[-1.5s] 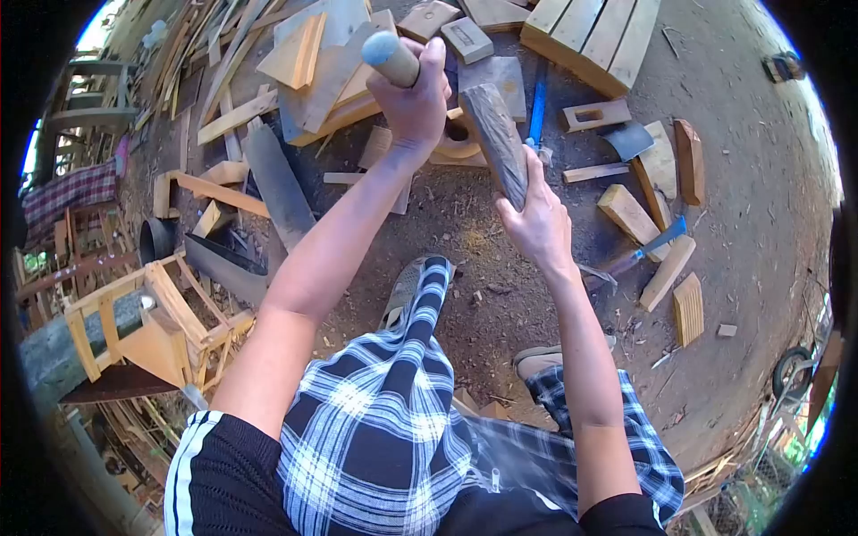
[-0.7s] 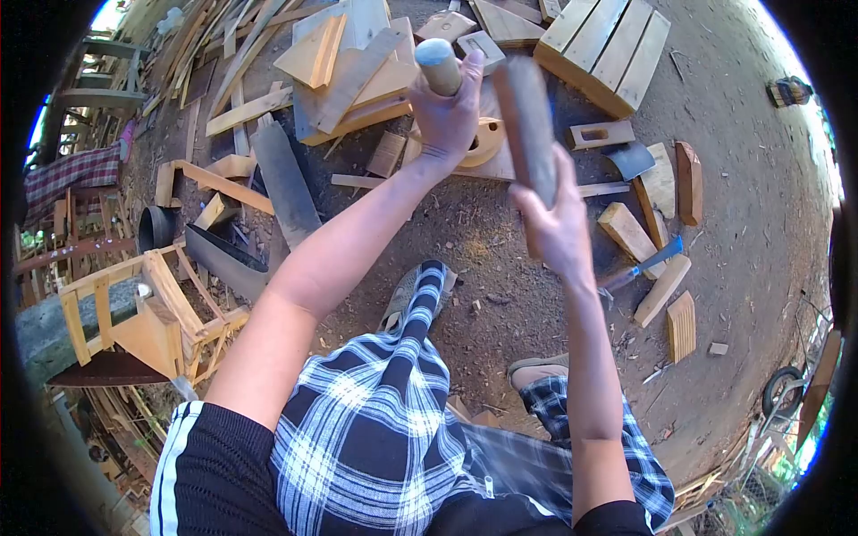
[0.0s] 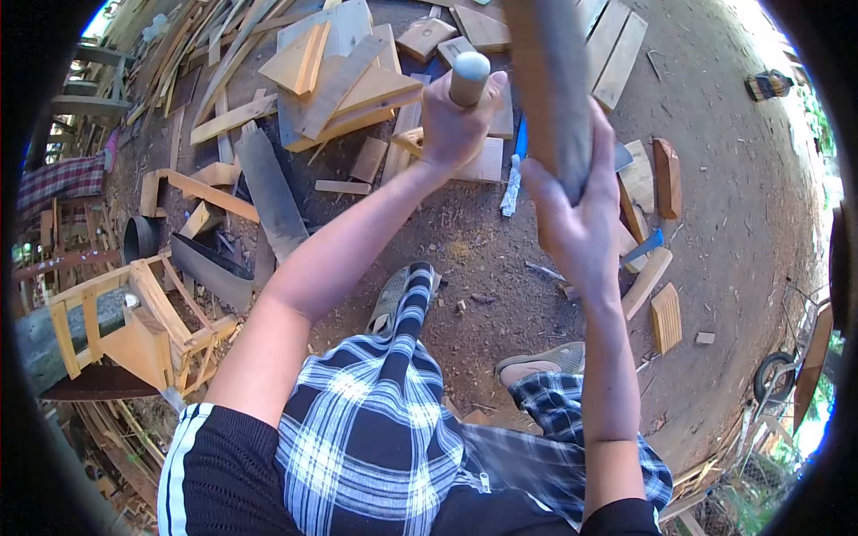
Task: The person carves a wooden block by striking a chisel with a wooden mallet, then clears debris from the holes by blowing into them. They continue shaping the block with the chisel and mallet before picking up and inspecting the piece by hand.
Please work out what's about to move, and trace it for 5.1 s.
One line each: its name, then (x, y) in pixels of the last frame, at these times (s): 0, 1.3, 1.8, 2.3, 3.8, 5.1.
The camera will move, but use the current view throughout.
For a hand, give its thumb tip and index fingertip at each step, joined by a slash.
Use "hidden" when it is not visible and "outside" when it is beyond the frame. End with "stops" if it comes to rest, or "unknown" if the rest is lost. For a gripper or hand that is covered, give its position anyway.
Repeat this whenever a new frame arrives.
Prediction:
chisel with round wooden handle: (464, 91) (407, 82) (421, 83) (444, 79) (454, 94) (415, 103)
dark wooden block mallet: (556, 100) (489, 161) (490, 162) (548, 83) (488, 164) (438, 73)
left hand: (503, 84)/(489, 91) (434, 49)/(433, 69) (449, 53)/(439, 75) (476, 63)/(458, 65) (503, 95)/(477, 112) (450, 83)/(439, 84)
right hand: (531, 167)/(580, 95) (491, 210)/(520, 165) (490, 209)/(518, 165) (514, 123)/(562, 46) (485, 212)/(516, 170) (489, 147)/(498, 61)

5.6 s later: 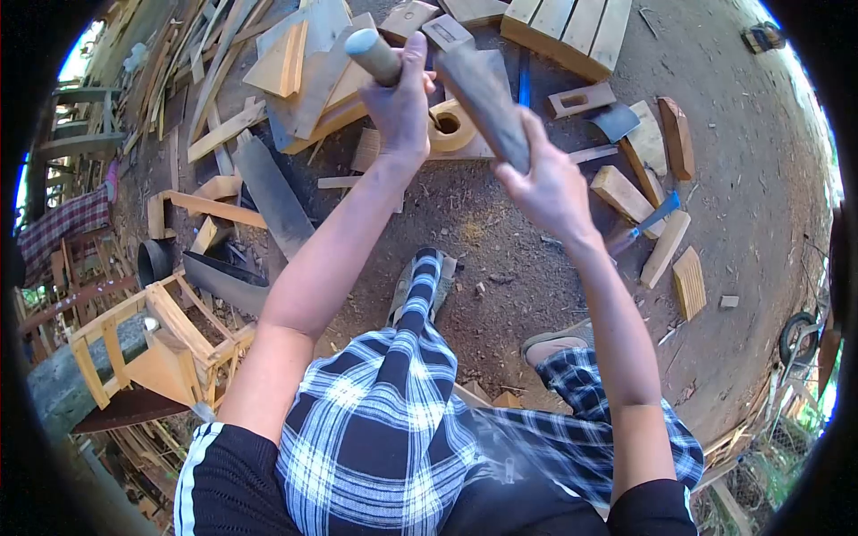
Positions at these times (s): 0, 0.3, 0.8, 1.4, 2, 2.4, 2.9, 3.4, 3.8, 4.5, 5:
chisel with round wooden handle: (391, 72) (418, 73) (447, 51) (436, 135) (408, 47) (422, 65) (419, 143) (427, 45) (481, 34) (466, 45) (480, 52)
dark wooden block mallet: (488, 114) (489, 133) (518, 148) (491, 163) (503, 140) (510, 147) (524, 141) (516, 127) (517, 128) (515, 128) (533, 118)
pointed light wooden piece with holes: (445, 129) (447, 148) (462, 148) (467, 134) (456, 137) (456, 137) (473, 128) (487, 127) stops
left hand: (425, 34)/(428, 61) (445, 36)/(432, 83) (467, 11)/(462, 39) (473, 156)/(465, 103) (443, 66)/(433, 64) (442, 22)/(442, 44) (453, 150)/(459, 110) (461, 25)/(458, 35) (537, 17)/(512, 37) (518, 28)/(509, 46) (528, 43)/(519, 61)
right hand: (503, 169)/(525, 117) (491, 181)/(517, 135) (502, 175)/(524, 154) (474, 174)/(477, 164) (485, 175)/(518, 143) (493, 184)/(526, 149) (504, 174)/(534, 146) (507, 163)/(534, 126) (506, 164)/(535, 127) (504, 165)/(532, 128) (521, 154)/(554, 114)

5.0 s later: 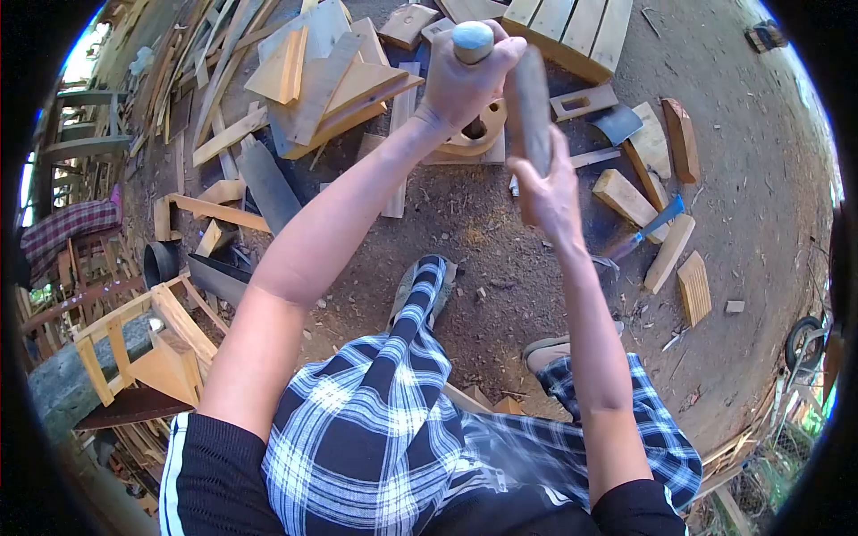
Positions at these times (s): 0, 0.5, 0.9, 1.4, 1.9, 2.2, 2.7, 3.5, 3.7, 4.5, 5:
chisel with round wooden handle: (471, 56) (510, 69) (474, 83) (442, 66) (454, 59) (511, 76) (448, 62) (413, 74) (457, 56) (424, 101) (407, 127)
dark wooden block mallet: (530, 122) (601, 89) (530, 103) (512, 136) (522, 126) (568, 66) (550, 94) (505, 129) (507, 130) (461, 98) (517, 81)
left hand: (519, 45)/(510, 64) (550, 72)/(541, 67) (522, 79)/(509, 99) (490, 39)/(467, 65) (492, 40)/(480, 59) (543, 69)/(530, 60) (490, 41)/(480, 64) (434, 26)/(433, 42) (488, 43)/(481, 80) (483, 102)/(476, 88) (434, 82)/(429, 107)
right hand: (518, 159)/(551, 117) (561, 162)/(601, 54) (536, 164)/(561, 111) (516, 181)/(533, 133) (523, 169)/(547, 119) (585, 126)/(621, 57) (544, 151)/(569, 97) (515, 181)/(535, 131) (514, 182)/(536, 132) (529, 173)/(537, 48) (521, 156)/(547, 93)

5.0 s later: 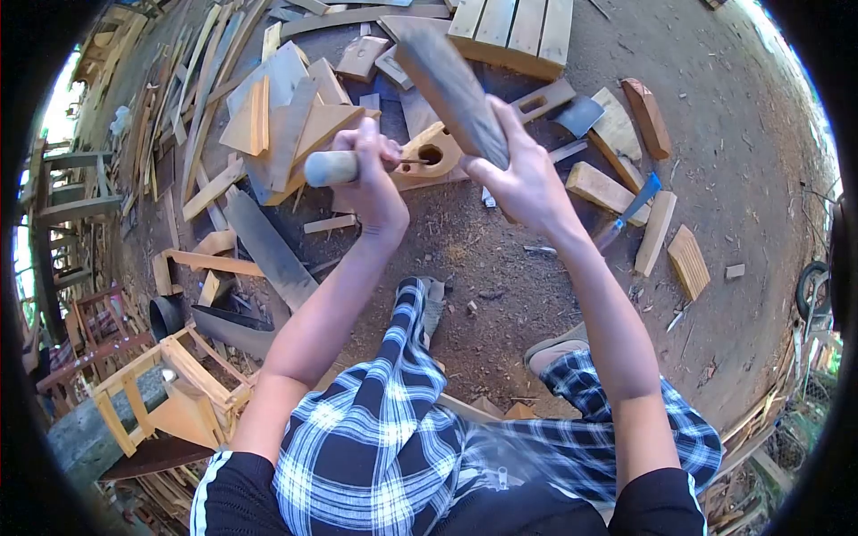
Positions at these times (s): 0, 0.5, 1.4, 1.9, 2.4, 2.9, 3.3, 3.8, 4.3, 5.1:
chisel with round wooden handle: (359, 165) (380, 122) (376, 107) (374, 99) (367, 94) (399, 108) (378, 98) (366, 99) (391, 125) (453, 114)
dark wooden block mallet: (456, 99) (456, 140) (386, 105) (460, 137) (458, 137) (469, 110) (479, 77) (468, 145) (470, 146) (496, 90)
left hand: (376, 119)/(377, 142) (410, 88)/(403, 115) (392, 103)/(401, 107) (405, 70)/(399, 109) (384, 60)/(396, 93) (434, 86)/(429, 101) (414, 71)/(408, 90) (395, 57)/(397, 78) (429, 95)/(422, 122) (482, 117)/(472, 104)
right hand: (471, 171)/(489, 103) (472, 188)/(487, 136) (454, 170)/(431, 70) (475, 187)/(489, 132) (474, 189)/(488, 133) (477, 165)/(497, 105) (480, 145)/(484, 53) (471, 188)/(490, 139) (470, 189)/(489, 140) (492, 173)/(513, 70)

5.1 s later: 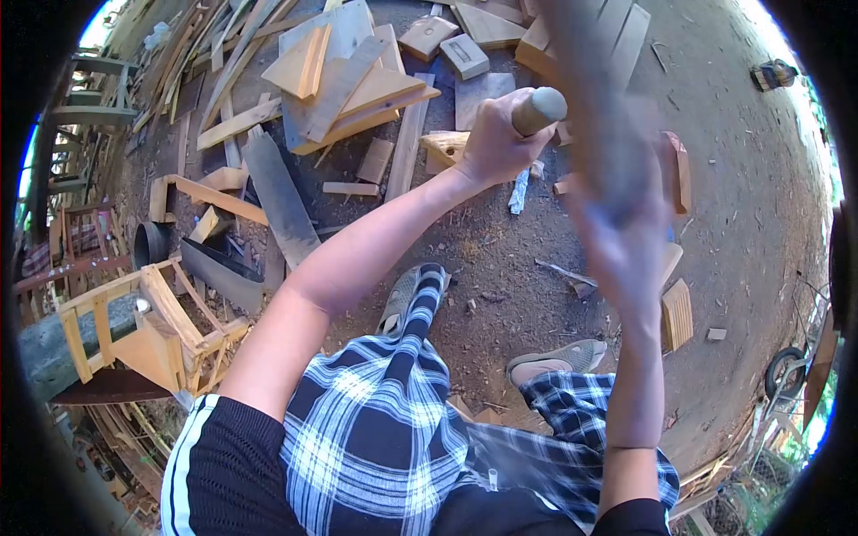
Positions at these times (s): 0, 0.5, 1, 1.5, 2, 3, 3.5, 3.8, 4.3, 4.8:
chisel with round wooden handle: (526, 118) (488, 73) (477, 63) (461, 65) (475, 81) (474, 85) (420, 71) (448, 68) (469, 70) (470, 87)
dark wooden block mallet: (597, 114) (514, 155) (514, 165) (516, 165) (517, 166) (595, 139) (504, 165) (503, 165) (536, 135) (517, 61)
left hand: (552, 129)/(546, 114) (519, 65)/(507, 85) (521, 54)/(495, 73) (505, 38)/(487, 59) (514, 83)/(498, 99) (510, 78)/(501, 89) (448, 47)/(436, 53) (483, 51)/(456, 44) (503, 61)/(467, 49) (494, 77)/(490, 64)
right hand: (571, 185)/(615, 102) (511, 205)/(540, 156) (513, 210)/(535, 164) (511, 206)/(528, 165) (511, 207)/(527, 165) (553, 196)/(592, 151) (502, 213)/(530, 165) (501, 213)/(529, 165) (525, 183)/(557, 139) (538, 132)/(562, 52)

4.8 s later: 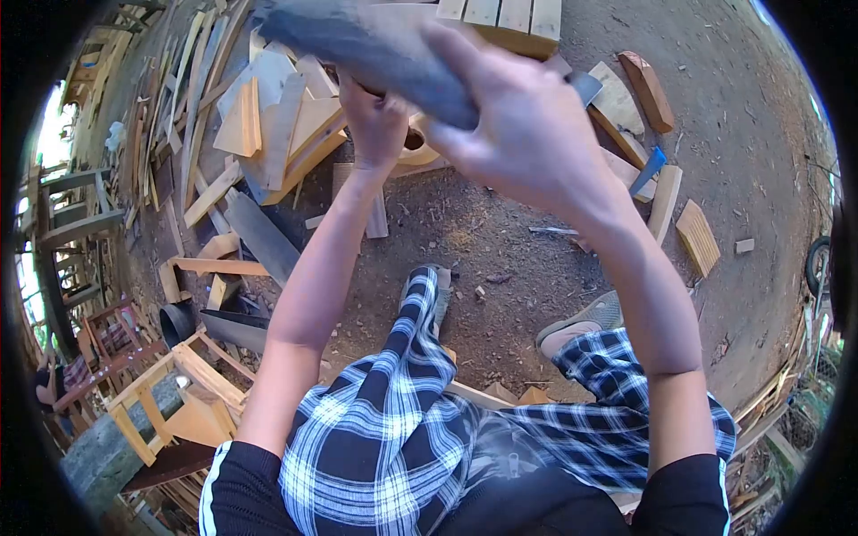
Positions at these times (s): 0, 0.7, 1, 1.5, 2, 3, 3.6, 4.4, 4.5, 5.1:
chisel with round wooden handle: (377, 91) (333, 111) (351, 98) (354, 99) (337, 126) (327, 105) (340, 73) (381, 93) (380, 73) (422, 110)
dark wooden block mallet: (375, 56) (442, 130) (441, 136) (444, 140) (307, 105) (443, 116) (456, 134) (458, 133) (458, 138) (497, 63)
left hand: (396, 71)/(388, 61) (336, 63)/(343, 104) (366, 57)/(367, 92) (375, 90)/(350, 80) (356, 100)/(302, 96) (340, 84)/(318, 86) (337, 47)/(340, 48) (414, 75)/(410, 85) (405, 63)/(406, 74) (460, 81)/(447, 98)
right hand: (431, 115)/(420, 21) (461, 181)/(474, 127) (455, 188)/(477, 133) (459, 190)/(475, 139) (381, 125)/(344, 19) (462, 166)/(475, 111) (469, 182)/(486, 126) (464, 182)/(482, 128) (465, 183)/(483, 129) (489, 131)/(518, 70)

